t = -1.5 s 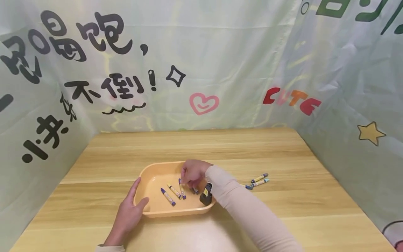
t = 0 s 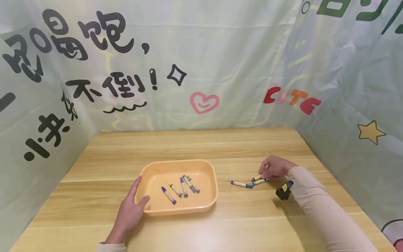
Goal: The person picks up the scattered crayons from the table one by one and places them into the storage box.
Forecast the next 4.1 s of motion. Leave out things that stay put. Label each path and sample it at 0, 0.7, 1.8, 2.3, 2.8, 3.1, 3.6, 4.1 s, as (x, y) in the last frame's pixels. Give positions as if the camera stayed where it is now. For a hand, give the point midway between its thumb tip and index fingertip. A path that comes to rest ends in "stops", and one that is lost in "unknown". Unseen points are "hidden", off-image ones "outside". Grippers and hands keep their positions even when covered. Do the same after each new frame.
dark-tipped crayon with yellow wrapper: (259, 177) (254, 169) (229, 160) (213, 160) (194, 167) (186, 173) (180, 182) (177, 185)
right hand: (265, 178) (259, 171) (230, 158) (213, 160) (195, 167) (187, 174) (182, 182) (183, 176)

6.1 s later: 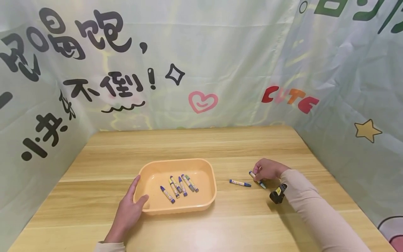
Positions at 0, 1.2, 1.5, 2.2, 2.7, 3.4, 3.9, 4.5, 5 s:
light blue crayon with yellow wrapper: (258, 180) (231, 164) (227, 162) (214, 161) (205, 162) (190, 168) (186, 175) (193, 180) (194, 184)
right hand: (259, 180) (232, 162) (228, 160) (214, 158) (205, 159) (190, 167) (186, 175) (197, 179) (202, 178)

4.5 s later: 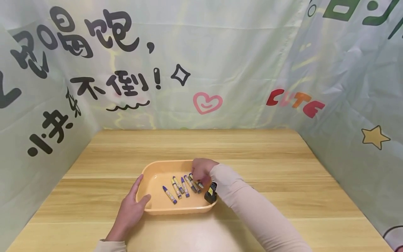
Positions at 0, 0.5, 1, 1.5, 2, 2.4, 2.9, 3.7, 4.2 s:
blue crayon with yellow wrapper: (242, 185) (242, 185) (242, 185) (242, 185) (240, 183) (235, 175) (222, 164) (195, 163) (187, 173)
right hand: (200, 180) (205, 179) (207, 168) (234, 176) (240, 185) (235, 173) (223, 161) (196, 160) (187, 173)

